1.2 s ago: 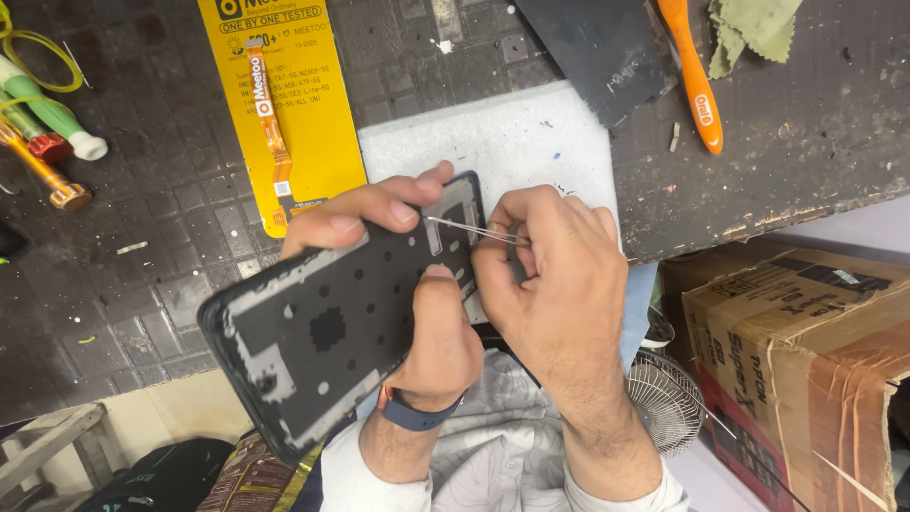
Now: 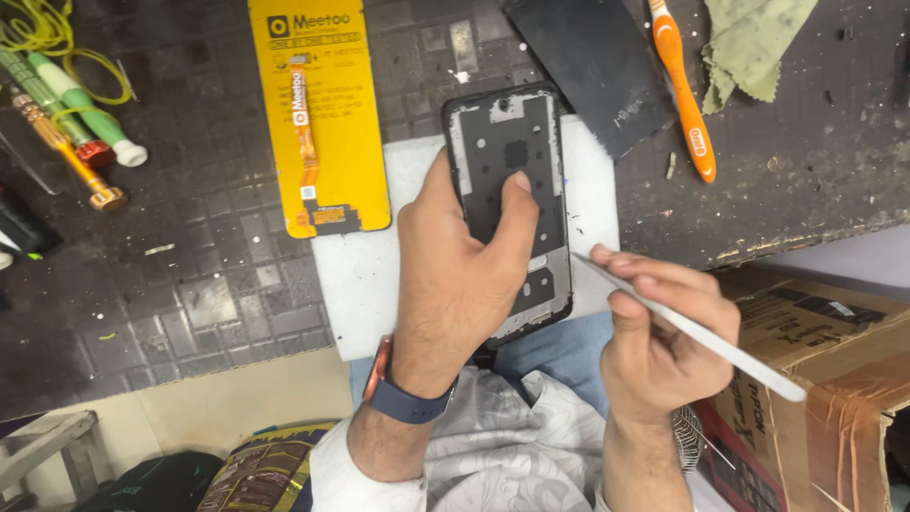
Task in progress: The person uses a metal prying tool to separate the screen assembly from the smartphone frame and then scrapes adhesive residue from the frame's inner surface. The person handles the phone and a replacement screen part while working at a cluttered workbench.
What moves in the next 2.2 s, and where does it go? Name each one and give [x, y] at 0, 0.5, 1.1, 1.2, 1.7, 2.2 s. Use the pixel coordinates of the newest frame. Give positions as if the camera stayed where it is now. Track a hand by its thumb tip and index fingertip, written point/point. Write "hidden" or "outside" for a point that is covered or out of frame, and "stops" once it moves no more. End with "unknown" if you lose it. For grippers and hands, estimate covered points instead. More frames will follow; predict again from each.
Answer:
metal tweezers: [688, 327] [661, 342] [673, 344] [669, 344] [646, 355] [670, 345]
right hand: [627, 286]/[657, 278] [606, 292]/[643, 291] [613, 296]/[654, 295] [611, 294]/[653, 294] [588, 283]/[618, 292] [603, 282]/[636, 292]

